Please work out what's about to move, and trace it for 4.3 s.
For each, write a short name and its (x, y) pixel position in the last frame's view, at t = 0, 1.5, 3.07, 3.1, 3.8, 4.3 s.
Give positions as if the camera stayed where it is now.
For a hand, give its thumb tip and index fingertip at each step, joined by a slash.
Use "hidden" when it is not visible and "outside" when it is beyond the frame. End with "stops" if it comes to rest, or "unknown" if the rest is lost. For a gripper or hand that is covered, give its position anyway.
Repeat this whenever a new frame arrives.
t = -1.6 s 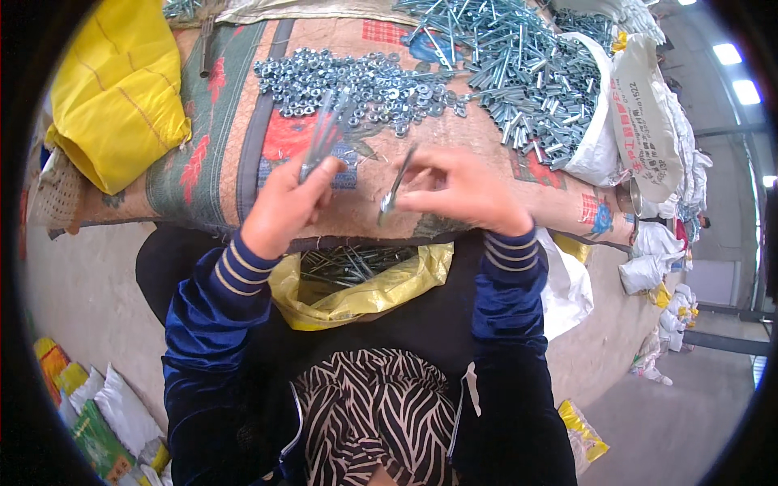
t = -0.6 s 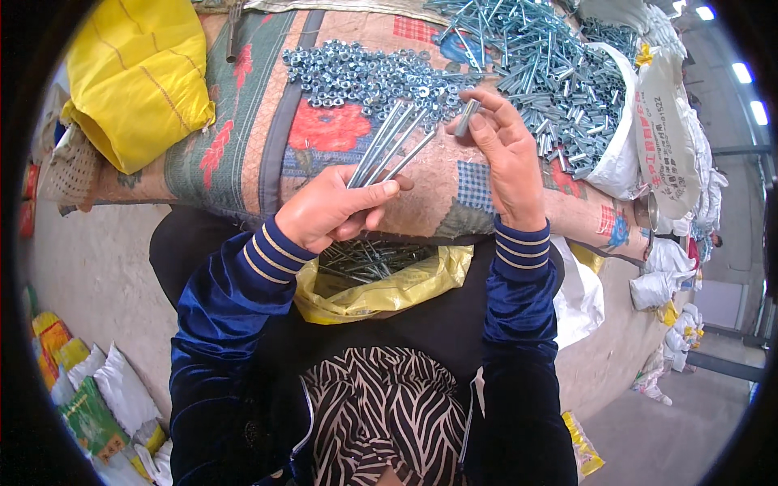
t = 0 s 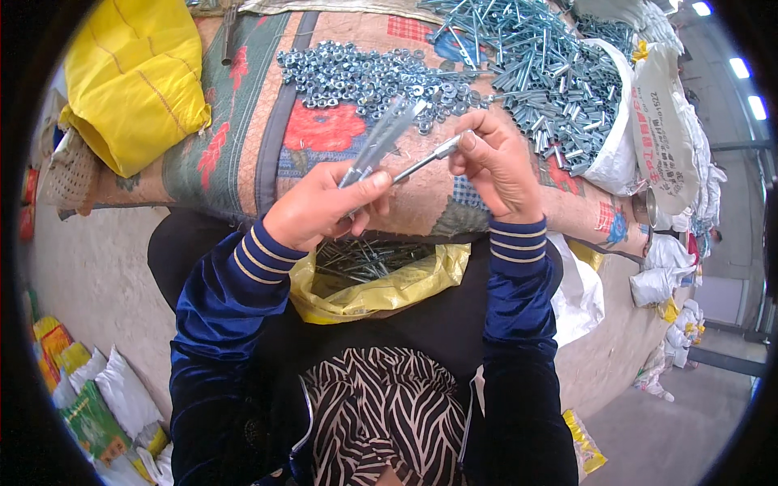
bunch of long steel bolts: (378, 146) (321, 121) (344, 126) (350, 126) (361, 128) (360, 126)
steel expansion bolt: (411, 170) (366, 121) (392, 137) (395, 139) (408, 146) (409, 145)
left hand: (389, 180)/(401, 184) (349, 134)/(359, 142) (374, 151)/(375, 157) (377, 153)/(378, 158) (389, 160)/(391, 166) (391, 157)/(393, 164)
right hand: (460, 135)/(456, 131) (474, 128)/(471, 125) (455, 128)/(453, 122) (456, 126)/(452, 119) (439, 130)/(437, 115) (442, 130)/(435, 117)

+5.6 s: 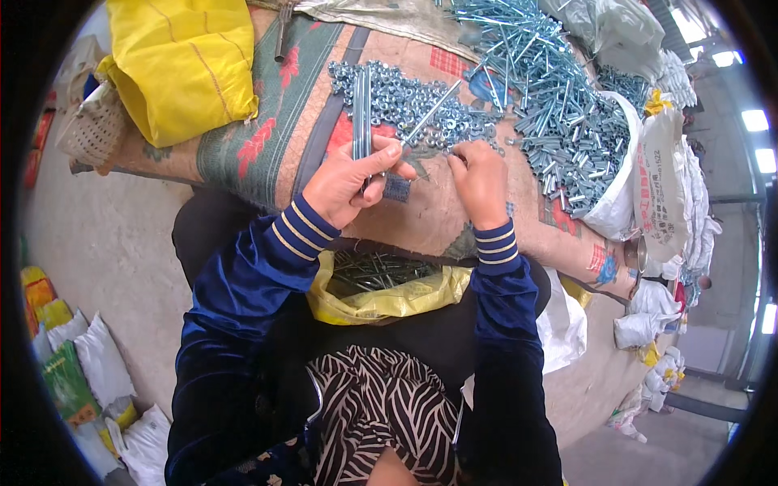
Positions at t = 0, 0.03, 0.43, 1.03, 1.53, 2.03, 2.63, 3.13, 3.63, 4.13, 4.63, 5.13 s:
bunch of long steel bolts: (362, 122) (363, 120) (388, 136) (379, 139) (395, 134) (394, 133) (394, 135) (396, 150) (394, 128) (414, 166) (417, 176) (392, 152)
steel expansion bolt: (423, 122) (423, 121) (446, 157) (456, 170) (454, 159) (459, 162) (452, 161) (457, 166) hidden hidden hidden hidden
steel expansion bolt: hidden hidden hidden hidden hidden hidden hidden hidden (411, 127) (441, 171) (448, 183) (435, 172)
small hex nut: hidden hidden (493, 130) (464, 147) (441, 162) (442, 165) (434, 167) hidden hidden hidden hidden hidden
left hand: (393, 147)/(400, 150) (394, 147)/(400, 150) (413, 174)/(412, 181) (407, 182)/(408, 183) (414, 175)/(411, 167) (416, 176)/(413, 171) (414, 177)/(410, 170) (413, 183)/(406, 181) (396, 157)/(405, 166) (416, 196)/(427, 198) (423, 204)/(433, 208) (405, 176)/(411, 185)
right hand: (456, 154)/(459, 147) (456, 155)/(459, 149) (502, 132)/(497, 121) (445, 166)/(443, 164) (459, 149)/(458, 142) (466, 149)/(454, 137) (450, 158)/(456, 153) (428, 169)/(425, 170) (539, 154)/(553, 151) (506, 166)/(503, 150) (501, 155)/(500, 141) (439, 188)/(433, 170)

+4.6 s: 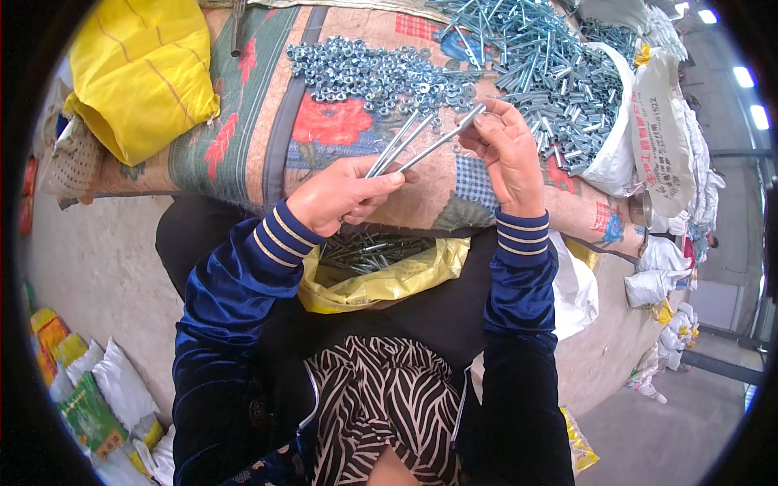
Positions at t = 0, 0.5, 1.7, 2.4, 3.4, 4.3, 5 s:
bunch of long steel bolts: (391, 148) (361, 127) (364, 129) (372, 127) (335, 113) (345, 108) (368, 123)
steel expansion bolt: (425, 152) (410, 142) (412, 144) (418, 141) (385, 111) (409, 144) (439, 130)
short metal sleeve: (472, 117) hidden hidden hidden hidden (367, 162) (403, 149)
left hand: (400, 178)/(414, 180) (377, 150)/(387, 159) (386, 162)/(384, 162) (393, 159)/(392, 165) (366, 136)/(369, 137) (359, 121)/(380, 125) (390, 156)/(385, 156)
right hand: (482, 115)/(479, 100) (417, 158)/(410, 140) (474, 121)/(473, 120) (469, 120)/(468, 108) (455, 106)/(455, 101) (398, 149)/(394, 137) (445, 108)/(434, 108)

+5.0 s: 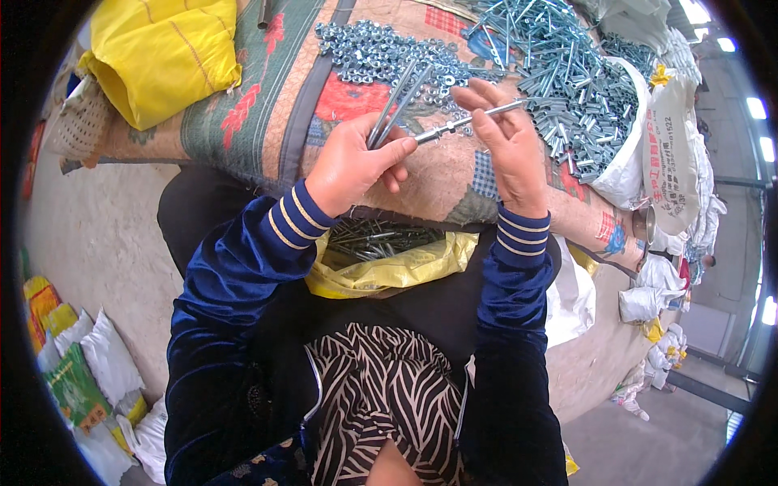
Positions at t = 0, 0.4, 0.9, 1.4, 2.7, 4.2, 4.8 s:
bunch of long steel bolts: (394, 107) (401, 108) (404, 109) (416, 126) (417, 124) (380, 104) (394, 112)
steel expansion bolt: hidden hidden hidden hidden (427, 155) (407, 106) (422, 121)
left hand: (414, 142)/(407, 142) (412, 143)/(406, 137) (412, 144)/(406, 138) (403, 150)/(394, 151) (424, 150)/(429, 161) (390, 120)/(402, 127) (401, 133)/(409, 143)
right hand: (472, 101)/(460, 99) (476, 104)/(463, 104) (474, 106)/(464, 100) (435, 125)/(434, 125) (478, 137)/(468, 125) (464, 131)/(472, 127) (497, 124)/(497, 118)

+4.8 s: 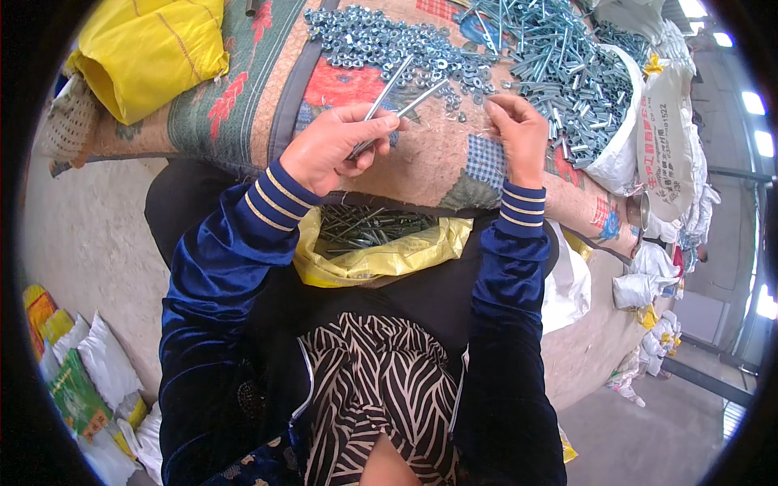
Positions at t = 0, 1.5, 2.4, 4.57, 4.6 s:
bunch of long steel bolts: (384, 96) (375, 90) (394, 104) (378, 78) (374, 77)
steel expansion bolt: (413, 104) (408, 99) (444, 116) (413, 165) (398, 176)
short metal sleeve: hidden hidden (415, 134) (406, 182) (401, 194)
left hand: (392, 117)/(401, 127) (384, 114)/(392, 120) (403, 129)/(399, 146) (373, 114)/(372, 121) (368, 110)/(373, 116)
right hand: (489, 108)/(489, 102) (453, 80)/(451, 81) (456, 96)/(438, 92) (468, 124)/(475, 120) (480, 124)/(490, 118)

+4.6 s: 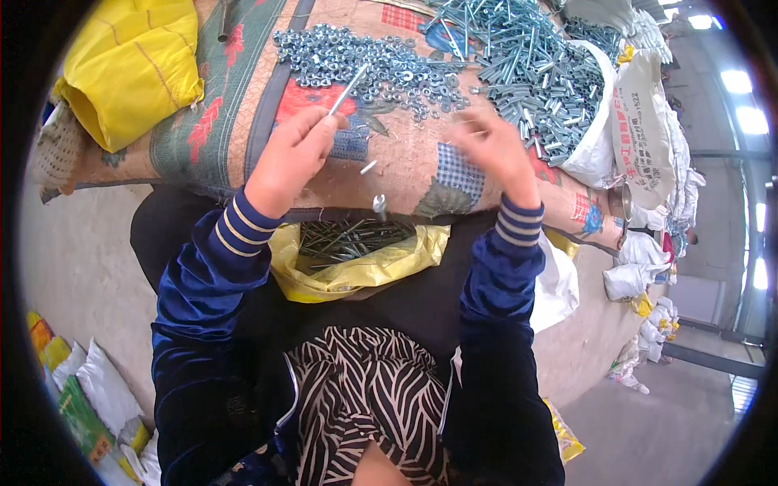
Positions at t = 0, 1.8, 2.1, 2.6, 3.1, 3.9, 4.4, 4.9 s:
bunch of long steel bolts: (345, 95) (376, 139) (376, 126) (370, 100) (383, 129) (388, 125) (373, 108) (392, 128)
short metal sleeve: hidden (409, 119) hidden hidden hidden hidden hidden (368, 142)
left hand: (340, 127)/(346, 132) (363, 131)/(375, 138) (349, 120)/(368, 141) (350, 126)/(363, 126) (359, 144)/(371, 144) (366, 141)/(378, 147) (351, 132)/(360, 131) (363, 135)/(374, 136)
right hand: (452, 133)/(463, 126) (388, 131)/(395, 126) (420, 112)/(422, 103) (473, 106)/(473, 103) (449, 104)/(448, 104) (436, 102)/(436, 89) (410, 93)/(415, 86) (407, 120)/(411, 105)

